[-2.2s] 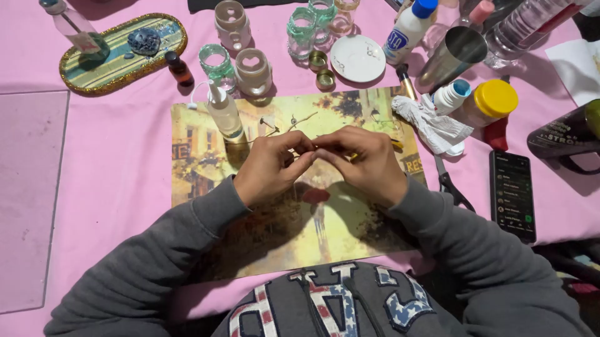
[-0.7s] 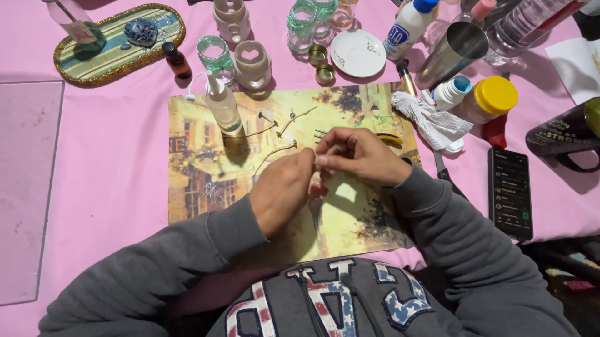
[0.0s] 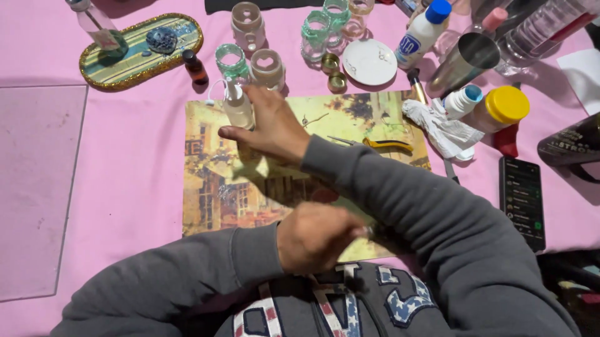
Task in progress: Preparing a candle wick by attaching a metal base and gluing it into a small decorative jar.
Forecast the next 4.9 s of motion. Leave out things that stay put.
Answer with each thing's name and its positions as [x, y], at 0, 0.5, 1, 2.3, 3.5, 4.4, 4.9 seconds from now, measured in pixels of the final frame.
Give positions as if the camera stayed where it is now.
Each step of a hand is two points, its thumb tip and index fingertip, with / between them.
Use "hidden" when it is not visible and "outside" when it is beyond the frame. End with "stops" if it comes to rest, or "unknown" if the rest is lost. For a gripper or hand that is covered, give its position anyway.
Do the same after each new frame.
clear glue squeeze bottle with blue label: [239, 107] [370, 87] [445, 161] [404, 125] [424, 108] [426, 118] [416, 121]
candle wick with round metal base: [368, 231] [322, 158] [339, 184] [333, 172] [326, 162] [329, 163] [331, 166]
left hand: [362, 232]/[358, 234] [317, 166]/[322, 167] [333, 189]/[337, 188] [328, 178]/[333, 176] [320, 165]/[326, 165] [324, 166]/[326, 168] [325, 168]/[330, 170]
right hand: [224, 133]/[243, 88] [386, 86]/[387, 41] [594, 158]/[424, 159] [431, 127]/[399, 76] [579, 74]/[392, 94] [584, 82]/[393, 120] [548, 93]/[375, 120]

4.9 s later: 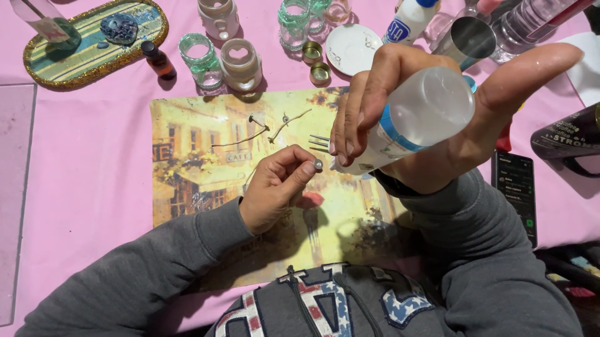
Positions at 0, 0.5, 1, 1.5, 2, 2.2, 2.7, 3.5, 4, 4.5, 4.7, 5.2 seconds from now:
clear glue squeeze bottle with blue label: [403, 125] [399, 125] [394, 125] [390, 127] [389, 126] [388, 127] [388, 126] [389, 126] [390, 125] [390, 128] [393, 127] [408, 139]
right hand: [543, 94]/[360, 121] [539, 91]/[358, 120] [528, 90]/[351, 124] [522, 88]/[353, 124] [518, 96]/[352, 127] [518, 94]/[351, 127] [518, 96]/[350, 126] [518, 102]/[347, 120] [500, 104]/[348, 117] [515, 97]/[351, 125] [534, 107]/[359, 122] [554, 100]/[377, 140]

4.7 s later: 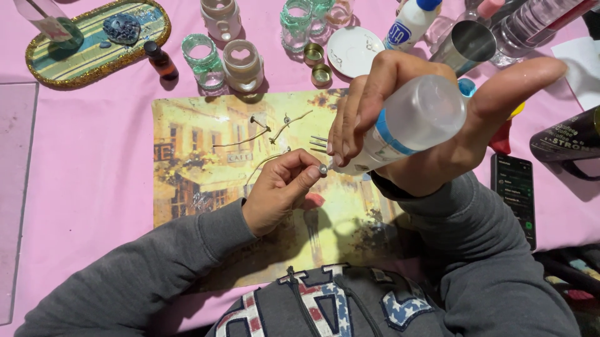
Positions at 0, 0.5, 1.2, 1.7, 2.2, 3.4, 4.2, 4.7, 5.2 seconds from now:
clear glue squeeze bottle with blue label: [399, 128] [414, 140] [409, 140] [410, 152] [408, 145] [406, 157] [406, 155] [408, 161] [404, 166]
right hand: [543, 110]/[364, 123] [563, 103]/[383, 142] [570, 129]/[366, 133] [566, 124]/[372, 152] [564, 114]/[374, 144] [558, 126]/[371, 161] [562, 129]/[367, 157] [550, 131]/[372, 165] [522, 143]/[374, 158]

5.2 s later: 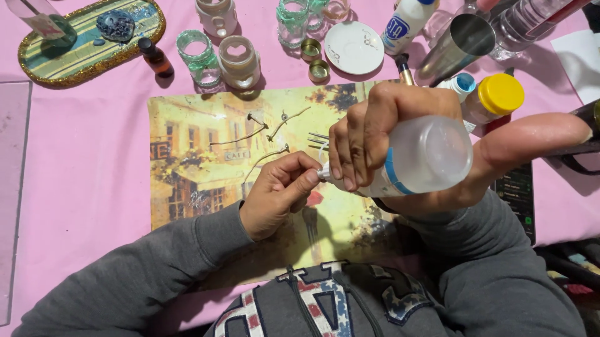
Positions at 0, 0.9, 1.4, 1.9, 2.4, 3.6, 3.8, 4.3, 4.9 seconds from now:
clear glue squeeze bottle with blue label: [403, 165] [403, 159] [402, 164] [405, 158] [402, 158] [400, 159] [399, 154] [398, 160] [396, 155]
right hand: [523, 141]/[373, 156] [549, 139]/[359, 157] [506, 133]/[371, 166] [564, 131]/[369, 159] [525, 141]/[372, 162] [549, 128]/[368, 164] [553, 134]/[365, 155] [550, 142]/[363, 166] [545, 133]/[356, 159]

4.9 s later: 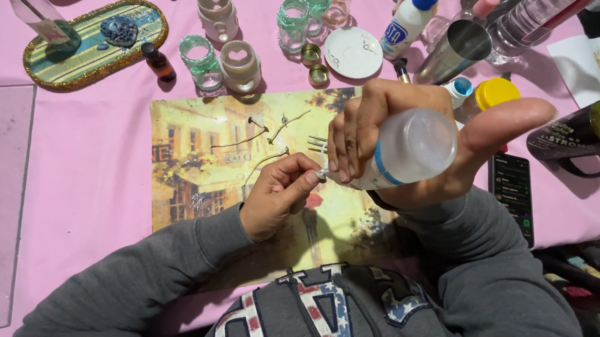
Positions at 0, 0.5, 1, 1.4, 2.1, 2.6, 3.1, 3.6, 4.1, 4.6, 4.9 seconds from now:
clear glue squeeze bottle with blue label: [394, 156] [394, 159] [396, 160] [398, 159] [402, 166] [399, 165] [397, 162] stops
right hand: [539, 135]/[355, 161] [543, 146]/[355, 163] [535, 151]/[364, 164] [548, 148]/[365, 165] [518, 145]/[378, 163] [504, 151]/[378, 161] [546, 150]/[363, 165] [559, 143]/[365, 166] [548, 133]/[361, 158] [541, 141]/[356, 162] [542, 144]/[361, 164]

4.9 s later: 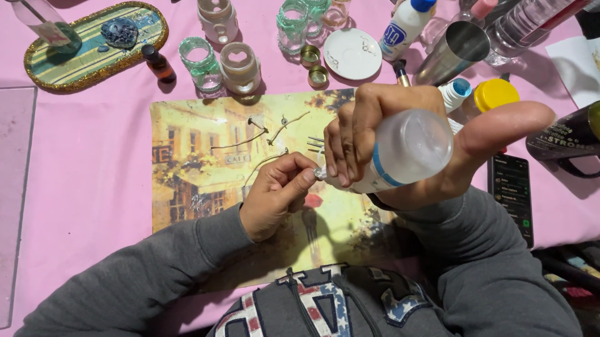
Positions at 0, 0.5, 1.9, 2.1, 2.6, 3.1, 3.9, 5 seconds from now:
clear glue squeeze bottle with blue label: [392, 157] [392, 94] [185, 117] [139, 112] [125, 124] [82, 127] [297, 56] [298, 53]
candle wick with round metal base: [319, 173] [318, 173] [197, 159] [229, 141] [251, 107] [286, 127] [273, 107] [308, 105]
left hand: [311, 175]/[313, 177] [310, 176]/[313, 179] [195, 166]/[199, 148] [235, 147]/[230, 136] [253, 119]/[256, 115] [284, 135]/[284, 131] [273, 118]/[278, 113] [276, 106]/[276, 99]
right hand: [533, 143]/[358, 164] [489, 80]/[363, 57] [201, 149]/[208, 140] [149, 148]/[137, 125] [176, 146]/[164, 116] [164, 136]/[153, 99] [288, 79]/[303, 47] [313, 108]/[309, 101]

